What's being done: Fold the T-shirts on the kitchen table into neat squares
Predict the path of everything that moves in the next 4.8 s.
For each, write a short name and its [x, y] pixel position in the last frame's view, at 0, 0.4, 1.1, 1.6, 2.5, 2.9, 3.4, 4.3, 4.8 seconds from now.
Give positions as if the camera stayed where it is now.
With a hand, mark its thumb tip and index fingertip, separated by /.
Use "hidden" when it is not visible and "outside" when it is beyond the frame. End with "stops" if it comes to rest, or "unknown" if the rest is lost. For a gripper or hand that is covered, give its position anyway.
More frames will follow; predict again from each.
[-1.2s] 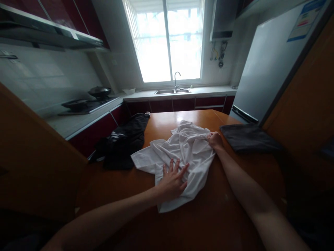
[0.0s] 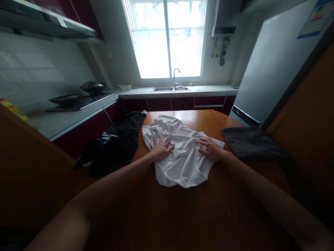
white T-shirt: [180, 146] [180, 138] [176, 127] [170, 131] [176, 132] [177, 132] [177, 134] stops
left hand: [173, 146]/[170, 140] [172, 128]/[172, 120] [172, 145]/[172, 139] [149, 148]/[154, 147] [160, 151]/[163, 149] [159, 150]/[160, 141] [165, 161]/[166, 152] [138, 141]/[136, 132] [116, 140]/[116, 136]
right hand: [199, 149]/[196, 141] [192, 148]/[195, 141] [186, 132]/[189, 128] [185, 149]/[184, 152] [212, 135]/[215, 140] [205, 137]/[207, 134] [196, 139]/[194, 134] [183, 153]/[179, 148] [183, 153]/[180, 148]

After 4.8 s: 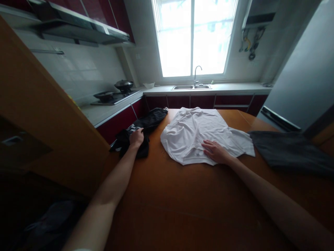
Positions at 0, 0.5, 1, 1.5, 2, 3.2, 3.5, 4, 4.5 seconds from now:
white T-shirt: [197, 133] [197, 133] [197, 133] [197, 133] [196, 132] [196, 141] [198, 157] [197, 167] [201, 173]
left hand: [143, 132]/[143, 129] [139, 133]/[138, 133] [135, 133]/[137, 126] [132, 131]/[130, 125] [164, 134]/[167, 132] [172, 180]/[175, 156] [161, 220]/[170, 180] [152, 175]/[155, 164] [139, 196]/[137, 177]
right hand: [204, 151]/[201, 145] [204, 151]/[201, 145] [204, 151]/[201, 145] [204, 151]/[201, 145] [204, 151]/[201, 145] [206, 167]/[207, 155] [208, 196]/[209, 177] [260, 185]/[252, 171] [292, 221]/[285, 198]

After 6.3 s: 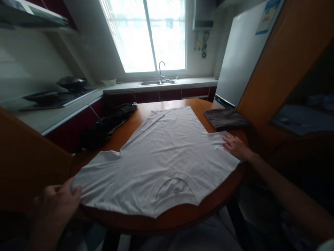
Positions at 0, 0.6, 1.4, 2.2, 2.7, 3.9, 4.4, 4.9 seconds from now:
left hand: [81, 185]/[80, 175] [145, 180]/[151, 165] [147, 133]/[151, 131] [145, 121]/[145, 118] [148, 117]/[146, 115] [161, 146]/[162, 137] [167, 122]/[167, 118] [157, 115]/[157, 113]
right hand: [223, 143]/[221, 137] [217, 143]/[212, 136] [192, 138]/[187, 133] [184, 116]/[183, 115] [184, 114]/[188, 112] [175, 145]/[173, 137] [167, 122]/[167, 118] [176, 112]/[177, 109]

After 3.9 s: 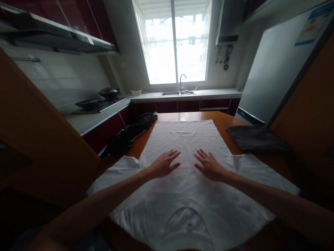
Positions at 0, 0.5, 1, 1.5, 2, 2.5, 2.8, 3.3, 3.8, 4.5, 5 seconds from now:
white T-shirt: [185, 159] [185, 155] [188, 156] [186, 158] [186, 158] [186, 157] [189, 158] [189, 167] [189, 167] [191, 163] [192, 162]
left hand: [180, 163]/[181, 152] [186, 134]/[186, 130] [177, 125]/[176, 123] [177, 131]/[177, 126] [182, 212]/[190, 189] [176, 223]/[182, 200] [177, 233]/[182, 201] [175, 223]/[181, 204] [174, 220]/[180, 204] [107, 181]/[108, 174] [99, 185]/[98, 181]
right hand: [195, 164]/[193, 154] [186, 135]/[187, 130] [196, 124]/[197, 121] [195, 127]/[195, 122] [200, 197]/[194, 180] [205, 209]/[199, 188] [206, 212]/[198, 192] stops

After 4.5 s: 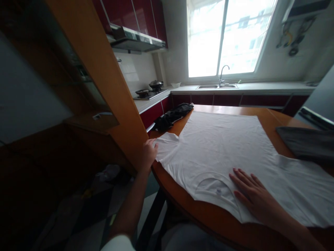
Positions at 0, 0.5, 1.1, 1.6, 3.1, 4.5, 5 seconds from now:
left hand: [157, 143]/[158, 139] [151, 145]/[150, 143] [194, 139]/[196, 132] [184, 137]/[187, 136] [187, 144]/[187, 137] [171, 158]/[172, 156] [166, 164]/[166, 164]
right hand: [235, 191]/[229, 176] [235, 191]/[229, 176] [203, 142]/[199, 142] [197, 149]/[195, 149] [201, 156]/[196, 149] [194, 160]/[193, 151] [194, 160]/[193, 151]

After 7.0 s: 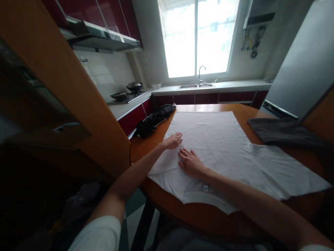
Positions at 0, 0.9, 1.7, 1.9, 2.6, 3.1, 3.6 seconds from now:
white T-shirt: [208, 144] [208, 144] [201, 139] [200, 138] [204, 140] [204, 140] [201, 140]
right hand: [179, 163]/[177, 153] [178, 158]/[178, 155] [307, 170]/[310, 165] [310, 175]/[320, 172] [259, 146]/[254, 143] [233, 167]/[227, 161] [240, 152]/[242, 144]

